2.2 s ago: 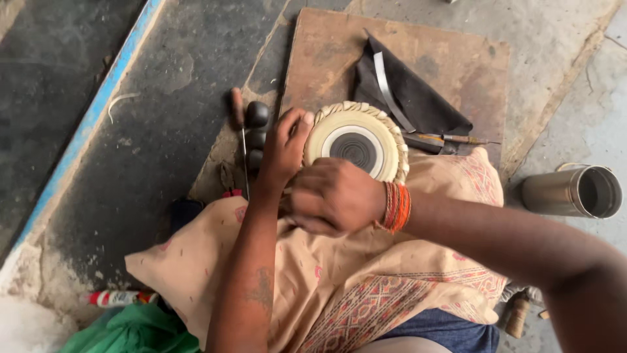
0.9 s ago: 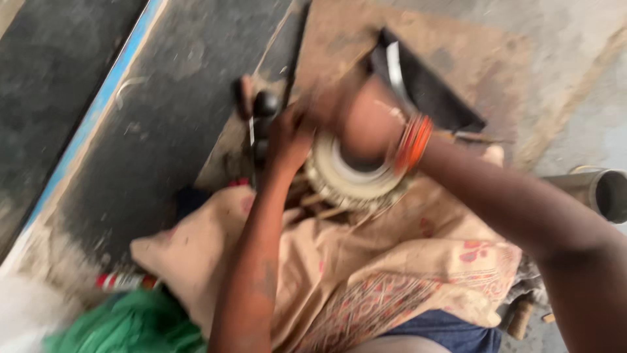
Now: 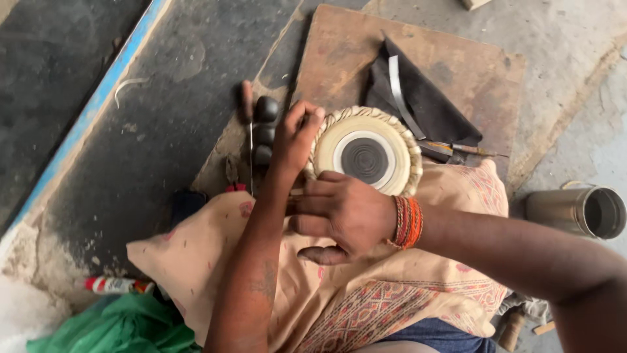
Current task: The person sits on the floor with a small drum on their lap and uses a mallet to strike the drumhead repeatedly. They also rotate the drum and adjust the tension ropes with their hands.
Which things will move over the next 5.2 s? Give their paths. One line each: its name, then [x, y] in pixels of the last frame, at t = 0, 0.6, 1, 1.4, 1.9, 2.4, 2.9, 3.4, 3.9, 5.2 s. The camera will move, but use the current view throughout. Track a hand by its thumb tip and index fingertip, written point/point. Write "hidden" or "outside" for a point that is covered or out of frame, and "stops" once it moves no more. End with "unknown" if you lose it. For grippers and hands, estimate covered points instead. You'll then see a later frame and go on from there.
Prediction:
left hand: [320, 111]/[318, 116] [323, 120]/[329, 112] [318, 115]/[312, 127] [317, 114]/[315, 126] [317, 113]/[309, 129] [313, 115]/[309, 125] [313, 115]/[309, 127] [308, 116]/[298, 132] [323, 121]/[325, 118] [324, 118]/[327, 98]
right hand: [332, 181]/[319, 164] [330, 140]/[322, 133] [330, 182]/[319, 173] [333, 183]/[323, 173] [347, 147]/[342, 132] [356, 165]/[351, 151] [334, 183]/[326, 169] [327, 135]/[328, 119] [318, 183]/[317, 167] [338, 138]/[340, 122]

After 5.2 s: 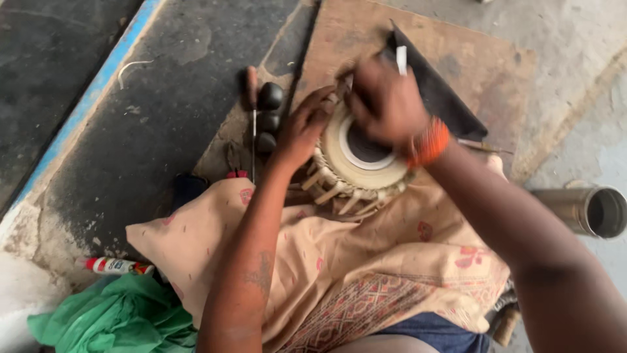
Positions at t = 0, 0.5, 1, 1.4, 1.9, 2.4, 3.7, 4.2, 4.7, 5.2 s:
left hand: [329, 106]/[333, 86] [328, 108]/[319, 97] [327, 107]/[330, 96] [326, 105]/[328, 95] [325, 104]/[327, 96] [324, 109]/[310, 96] [323, 103]/[320, 100] [325, 108]/[327, 93] [323, 107]/[325, 97] [323, 107]/[315, 112]
right hand: [342, 126]/[346, 110] [346, 145]/[348, 135] [337, 177]/[337, 166] [335, 175]/[338, 163] [340, 126]/[346, 112] [334, 172]/[340, 160] [334, 140]/[332, 131] [351, 147]/[354, 134] [345, 176]/[346, 161] [342, 145]/[348, 135]

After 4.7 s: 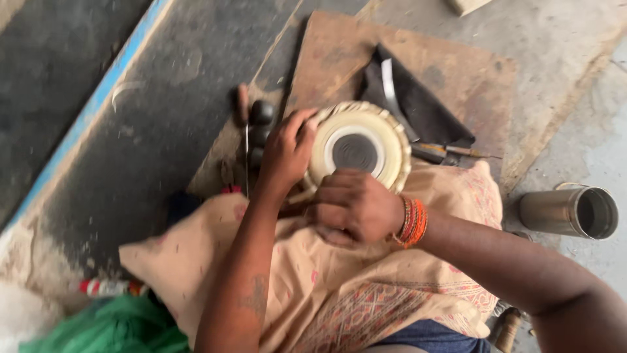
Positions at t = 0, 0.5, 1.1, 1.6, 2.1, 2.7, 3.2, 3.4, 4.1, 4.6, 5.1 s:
small tabla drum: [356, 154] [355, 157] [357, 154] [352, 157] [343, 161] [320, 164] [318, 165] [318, 162] [318, 162] [327, 161] [326, 160]
left hand: [312, 122]/[314, 111] [312, 121]/[305, 126] [313, 122]/[314, 108] [312, 140]/[307, 116] [337, 142]/[339, 130] [383, 141]/[378, 136] [341, 112]/[339, 98] [349, 136]/[353, 122] [367, 132]/[368, 120] [374, 116]/[371, 102] [393, 140]/[390, 125]
right hand: [336, 188]/[336, 173] [331, 157]/[336, 147] [320, 194]/[320, 180] [315, 141]/[318, 122] [353, 127]/[344, 105] [344, 121]/[332, 111] [346, 116]/[338, 103] [345, 115]/[334, 108] [350, 117]/[335, 108] [361, 113]/[349, 105] [360, 116]/[345, 106]

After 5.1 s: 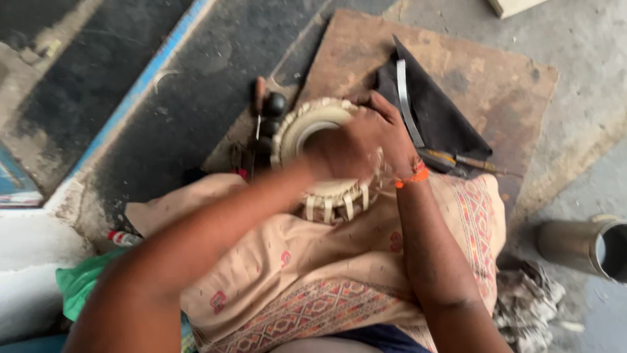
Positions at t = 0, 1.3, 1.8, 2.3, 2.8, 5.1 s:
left hand: [388, 141]/[386, 125] [351, 119]/[347, 109] [342, 116]/[345, 113] [365, 128]/[366, 123] [377, 135]/[380, 119] [349, 124]/[342, 125]
right hand: [363, 114]/[350, 104] [361, 118]/[346, 106] [380, 135]/[386, 141] [358, 121]/[346, 110] [370, 121]/[350, 115] outside

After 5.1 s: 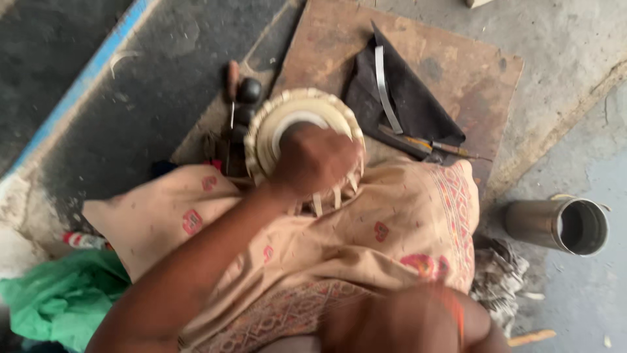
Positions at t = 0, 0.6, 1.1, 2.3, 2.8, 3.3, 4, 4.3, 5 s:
left hand: [330, 110]/[323, 111] [342, 142]/[344, 131] [315, 132]/[308, 125] [321, 127]/[320, 107] [359, 178]/[361, 164] [338, 112]/[335, 106] [362, 117]/[356, 100] [382, 156]/[376, 149] [362, 145]/[366, 136]
right hand: outside [345, 111]/[334, 101] [344, 110]/[331, 99] [343, 112]/[328, 100] [343, 116]/[330, 105] [339, 114]/[329, 103] [348, 116]/[337, 105] [351, 129]/[350, 99] [334, 115]/[323, 105]

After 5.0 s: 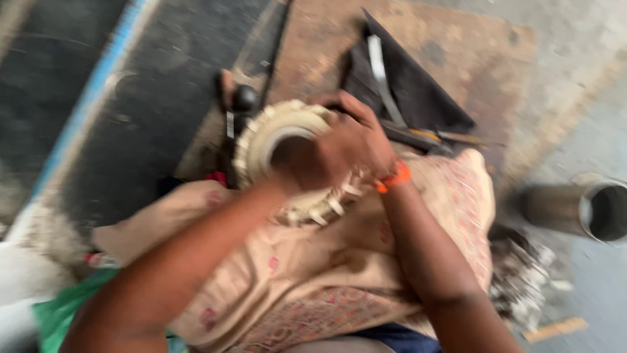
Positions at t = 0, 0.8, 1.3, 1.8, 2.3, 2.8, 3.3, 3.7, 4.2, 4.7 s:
small tabla drum: [296, 159] [300, 145] [298, 147] [296, 143] [298, 151] [298, 151] [297, 153] stops
left hand: [360, 150]/[363, 140] [300, 111]/[301, 105] [285, 125]/[285, 112] [328, 146]/[332, 140] [328, 94]/[329, 86] [363, 131]/[364, 124] [358, 129]/[357, 121] [331, 88]/[327, 78] [314, 94]/[313, 86] [344, 97]/[338, 95]
right hand: [331, 117]/[319, 107] [356, 114]/[369, 94] [336, 115]/[326, 91] [339, 115]/[326, 92] [341, 117]/[330, 93] [353, 113]/[329, 101] [342, 126]/[329, 102] [340, 122]/[329, 100] [352, 111]/[327, 98] [335, 121]/[322, 105]

